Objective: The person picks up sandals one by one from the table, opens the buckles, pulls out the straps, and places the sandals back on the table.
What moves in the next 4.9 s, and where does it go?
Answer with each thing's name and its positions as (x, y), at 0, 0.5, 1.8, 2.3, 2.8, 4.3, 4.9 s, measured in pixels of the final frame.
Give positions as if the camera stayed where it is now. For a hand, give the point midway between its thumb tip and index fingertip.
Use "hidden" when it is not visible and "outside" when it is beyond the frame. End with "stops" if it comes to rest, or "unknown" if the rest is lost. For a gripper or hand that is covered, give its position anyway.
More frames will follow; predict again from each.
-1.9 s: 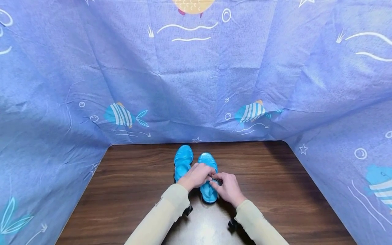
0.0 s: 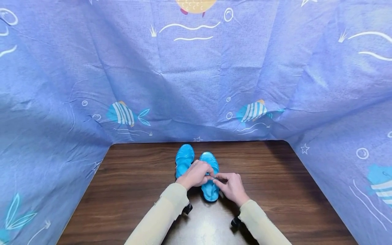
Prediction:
left hand: (215, 179) (212, 178) (214, 177) (211, 175) (216, 179) (208, 174) (213, 183)

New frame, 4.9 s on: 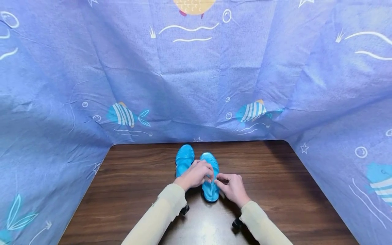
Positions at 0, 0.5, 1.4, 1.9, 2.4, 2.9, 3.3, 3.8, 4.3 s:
blue sandal: (210, 177) (210, 177) (209, 176) (209, 176) (209, 173) (208, 169) (207, 167) stops
left hand: (213, 183) (217, 180) (204, 193) (207, 192) (206, 188) (205, 184) (204, 182) stops
right hand: (214, 180) (216, 179) (217, 191) (214, 192) (213, 188) (213, 184) (213, 181) stops

